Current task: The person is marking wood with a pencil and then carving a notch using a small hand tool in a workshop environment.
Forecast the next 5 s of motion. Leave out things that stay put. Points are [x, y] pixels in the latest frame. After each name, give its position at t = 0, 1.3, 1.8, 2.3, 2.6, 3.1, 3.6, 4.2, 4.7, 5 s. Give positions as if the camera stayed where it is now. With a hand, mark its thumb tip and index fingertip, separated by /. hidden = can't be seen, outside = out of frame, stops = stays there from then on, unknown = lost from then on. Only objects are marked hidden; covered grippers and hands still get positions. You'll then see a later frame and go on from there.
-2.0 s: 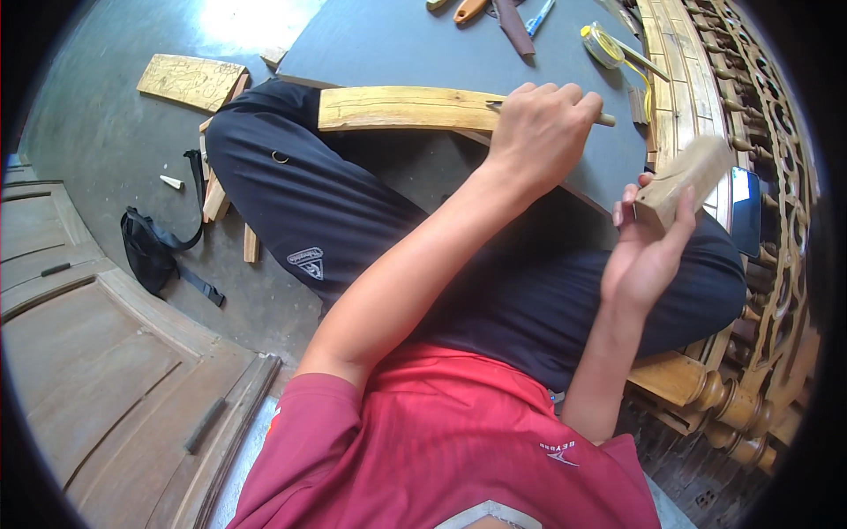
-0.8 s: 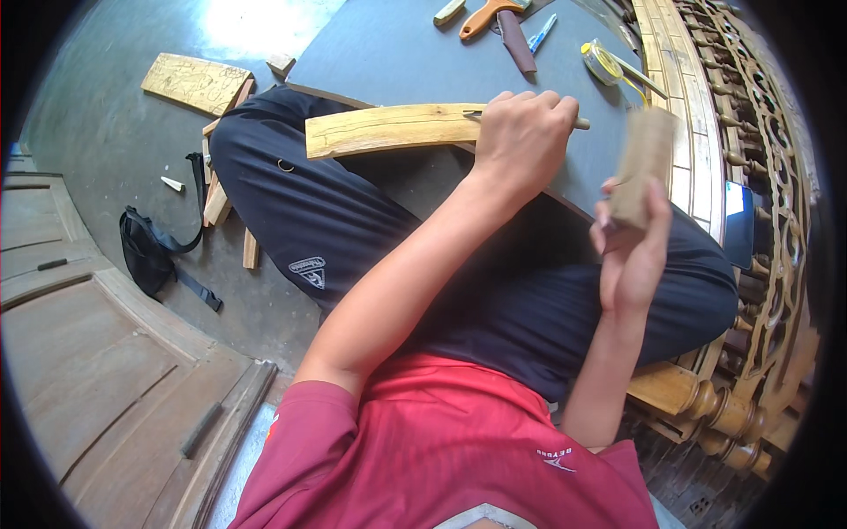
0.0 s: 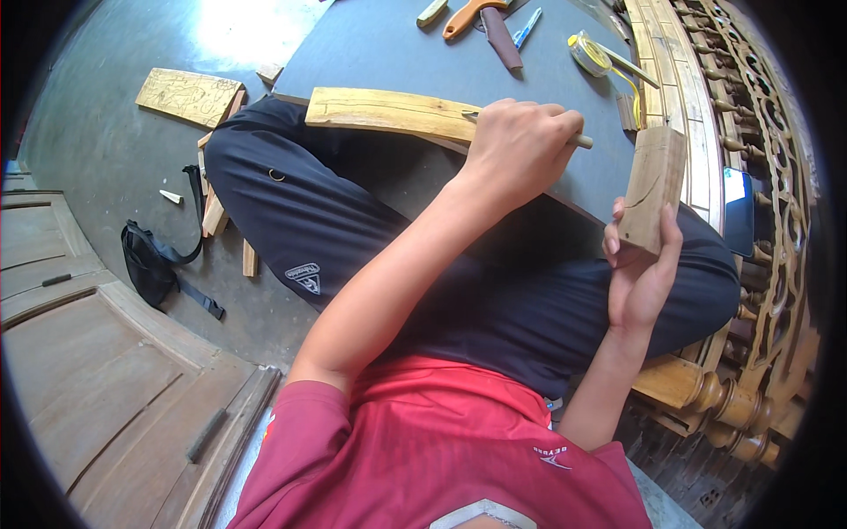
small metal carving chisel: [528, 128] [523, 114] [515, 111] [509, 105] [507, 97] [503, 85] [492, 87] [563, 154] [562, 146] [560, 147]
thick wooden mallet block: [652, 189] [628, 158] [666, 181] [660, 161] [671, 156] [680, 137] [627, 109] [664, 191] [686, 242] [671, 242]
curved yellow wood workpiece with pencil lines: [413, 114] [413, 120] [407, 119] [402, 117] [400, 119] [398, 122] [391, 132] [464, 114] stops
left hand: [578, 139]/[567, 134] [562, 115]/[552, 116] [560, 114]/[549, 114] [556, 107]/[546, 107] [547, 88]/[546, 86] [550, 74]/[533, 73] [537, 70]/[524, 68] [605, 175]/[594, 169] [605, 154]/[594, 151] [603, 152]/[589, 154]
right hand: [674, 207]/[644, 186] [651, 186]/[626, 159] [685, 188]/[662, 159] [681, 185]/[650, 156] [693, 180]/[661, 153] [693, 136]/[667, 116] [654, 127]/[623, 112] [687, 217]/[658, 190] [677, 256]/[679, 225] [671, 261]/[663, 228]

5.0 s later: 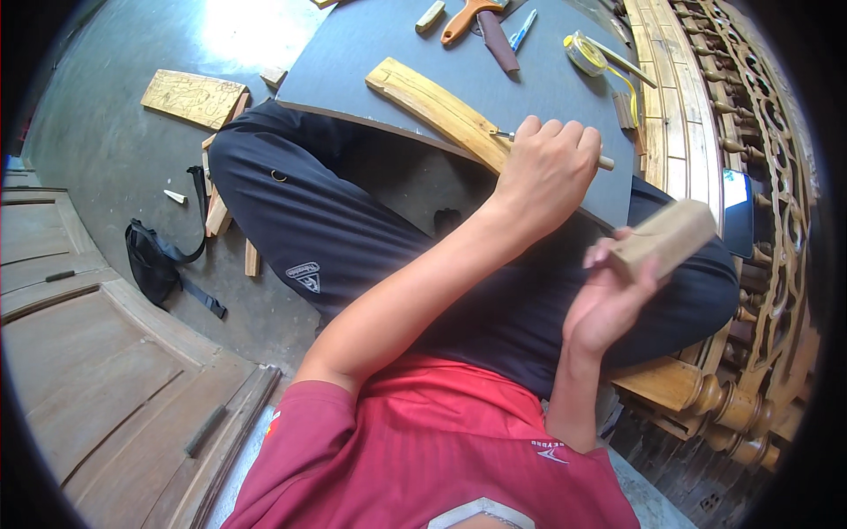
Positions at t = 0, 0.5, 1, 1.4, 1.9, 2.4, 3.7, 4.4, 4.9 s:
small metal carving chisel: [552, 148] [545, 142] [533, 138] [524, 128] [535, 143] [516, 175] [533, 120] [536, 123] [536, 112]
thick wooden mallet block: [664, 241] [639, 224] [625, 207] [630, 193] [635, 210] [641, 216] [634, 209] [638, 205] [724, 210]
curved yellow wood workpiece with pencil lines: [454, 118] [444, 113] [433, 110] [427, 104] [429, 108] [438, 116] [435, 114] stops
left hand: [596, 153]/[581, 155] [585, 151]/[572, 153] [574, 147]/[564, 147] [565, 141]/[556, 138] [573, 164]/[562, 152] [570, 185]/[555, 173] [558, 129]/[573, 113] [567, 132]/[579, 125] [568, 115]/[573, 111]
right hand: [665, 260]/[657, 227] [630, 234]/[632, 205] [641, 236]/[641, 212] [639, 222]/[634, 194] [640, 238]/[636, 209] [645, 244]/[643, 214] [641, 237]/[637, 207] [643, 234]/[642, 204] [719, 214]/[729, 194]

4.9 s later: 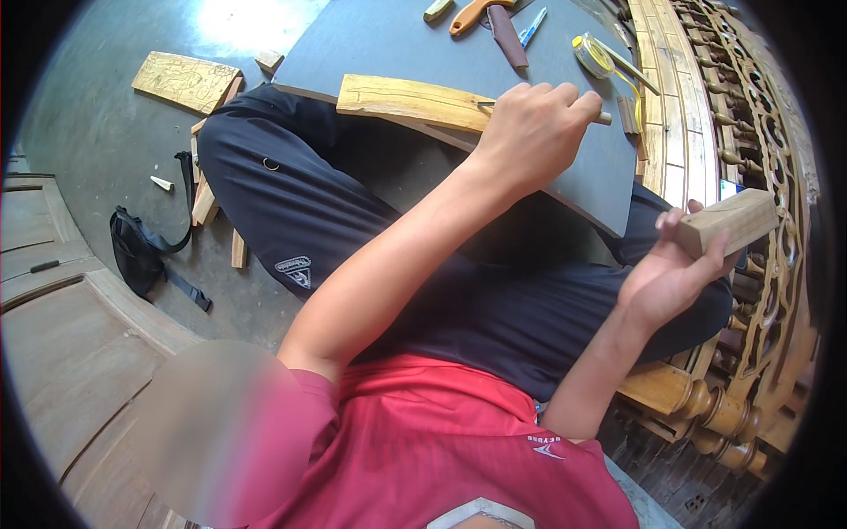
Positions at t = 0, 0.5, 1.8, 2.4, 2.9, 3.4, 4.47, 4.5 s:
small metal carving chisel: [545, 111] [527, 107] [490, 94] [522, 100] [520, 88] [510, 83] [474, 80] [476, 80]
thick wooden mallet block: [727, 224] [641, 166] [591, 137] [639, 164] [686, 150] [649, 135] [613, 122] [627, 125]
curved yellow wood workpiece with pencil lines: [438, 106] [427, 103] [405, 99] [410, 95] [407, 95] [401, 92] [382, 97] [383, 96]
left hand: [577, 117]/[583, 114] [563, 115]/[566, 112] [532, 98]/[534, 97] [557, 108]/[560, 93] [558, 86]/[557, 80] [547, 81]/[548, 75] [520, 81]/[521, 77] [520, 81]/[521, 78]
right hand: [723, 228]/[732, 208] [630, 183]/[609, 159] [589, 163]/[580, 150] [652, 180]/[619, 173] [687, 159]/[671, 137] [656, 143]/[636, 123] [633, 141]/[602, 129] [652, 144]/[620, 127]

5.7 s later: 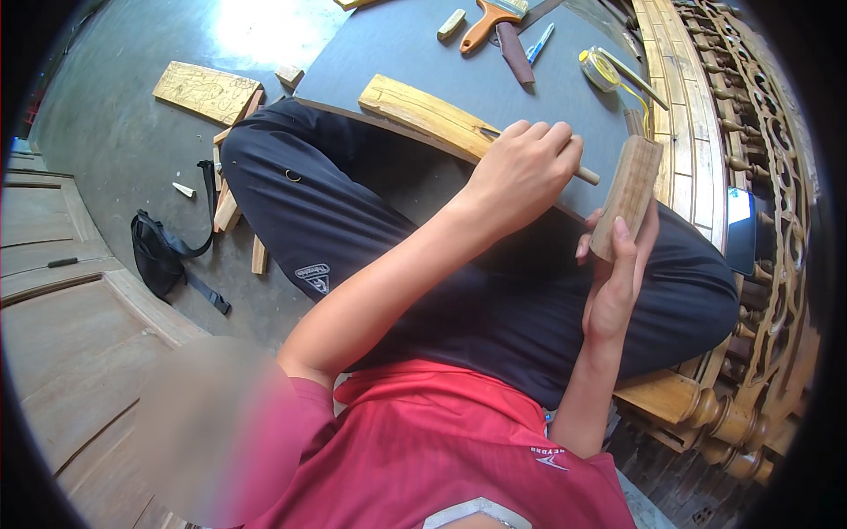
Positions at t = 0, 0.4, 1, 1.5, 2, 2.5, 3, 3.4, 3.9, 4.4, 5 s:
small metal carving chisel: [540, 153] [535, 146] [523, 139] [526, 140] [532, 147] [542, 137] [537, 131] [532, 128] [528, 128] [522, 116] [504, 114]
thick wooden mallet block: [627, 197] [632, 220] [620, 206] [617, 211] [602, 222] [621, 208] [624, 188] [617, 192] [676, 216] [668, 194] [581, 162]
curved yellow wood workpiece with pencil lines: [450, 126] [446, 123] [437, 123] [441, 119] [446, 124] [449, 124] [445, 126] [440, 125] [439, 124] [431, 116] [418, 121]
left hand: [566, 167]/[579, 142] [555, 156]/[568, 135] [547, 147]/[559, 130] [553, 149]/[566, 135] [564, 162]/[574, 147] [583, 146]/[570, 141] [577, 139]/[563, 134] [572, 133]/[559, 131] [570, 132]/[554, 129] [564, 123]/[549, 124] [552, 114]/[535, 113]
right hand: [628, 218]/[645, 186] [627, 244]/[638, 205] [616, 230]/[627, 191] [618, 243]/[624, 200] [598, 257]/[612, 206] [622, 241]/[634, 195] [628, 215]/[637, 176] [617, 228]/[625, 181] [655, 214]/[659, 187] [657, 206]/[647, 178] [598, 188]/[582, 172]

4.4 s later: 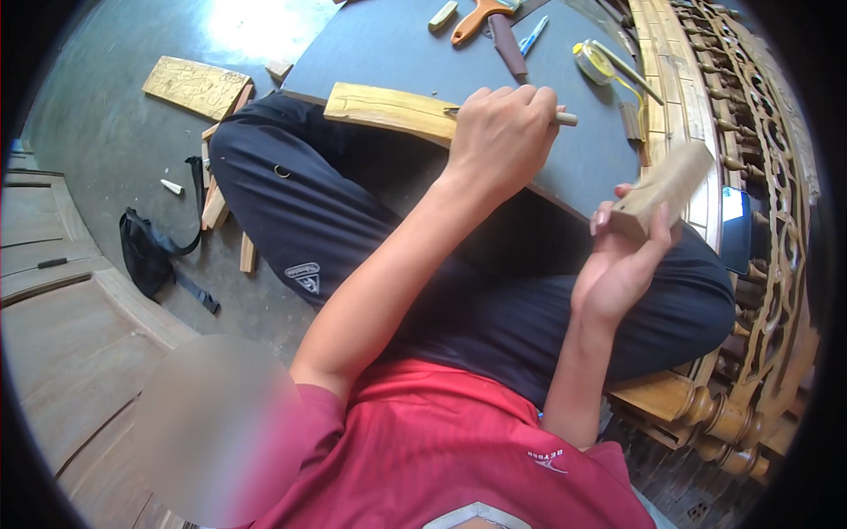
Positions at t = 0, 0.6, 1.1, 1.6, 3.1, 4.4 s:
small metal carving chisel: [512, 114] [494, 112] [487, 105] [526, 130] stops
thick wooden mallet block: [662, 190] [572, 160] [656, 173] [668, 177] [637, 188] [632, 192]
curved yellow wood workpiece with pencil lines: [420, 115] [398, 122] [391, 118] [429, 123] [439, 122] [436, 123]
left hand: [556, 120]/[540, 121] [543, 111]/[526, 111] [541, 104]/[522, 105] [572, 139]/[556, 134] [574, 140]/[558, 135] [570, 134]/[554, 130]
right hand: [651, 203]/[640, 175] [591, 185]/[574, 169] [654, 185]/[638, 157] [682, 208]/[672, 170] [640, 220]/[651, 180] [655, 224]/[659, 192]

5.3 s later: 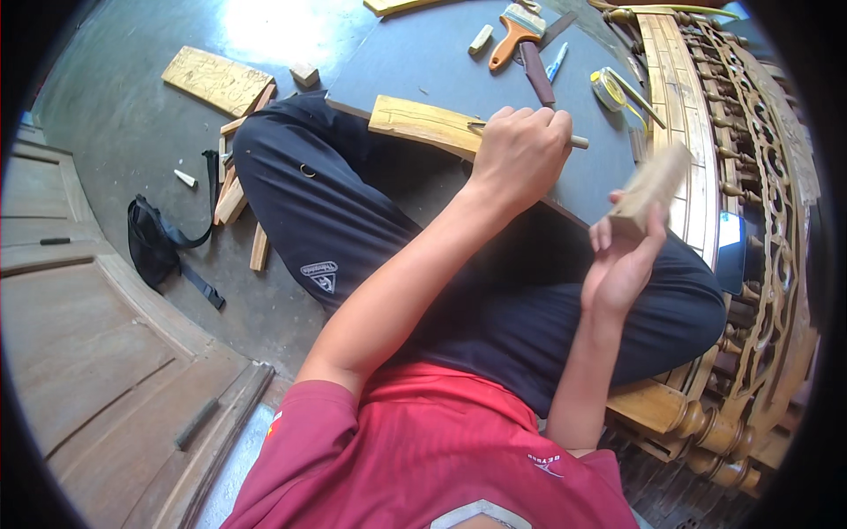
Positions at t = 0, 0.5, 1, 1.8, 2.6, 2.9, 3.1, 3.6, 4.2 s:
small metal carving chisel: [529, 134] [514, 126] [511, 121] [500, 114] [650, 109] [638, 117] [627, 114] [627, 124] [628, 127]
thick wooden mallet block: [650, 192] [650, 192] [615, 173] [601, 147] [585, 152] stops
curved yellow wood workpiece with pencil lines: [455, 131] [464, 131] [465, 125] [452, 126] [457, 112] stops
left hand: [571, 137]/[558, 137] [558, 133]/[547, 131] [555, 121]/[538, 126] [545, 120]/[529, 119] [662, 135]/[660, 130] [646, 140]/[644, 139] [636, 136]/[628, 130] [634, 148]/[627, 139] [638, 161]/[634, 161]
right hand: [660, 208]/[648, 183] [651, 204]/[645, 178] [616, 192]/[616, 164] [599, 161]/[631, 152] [602, 161]/[601, 165] [594, 167]/[593, 170] [586, 160]/[585, 163] [565, 117]/[565, 118] [545, 123]/[545, 123]

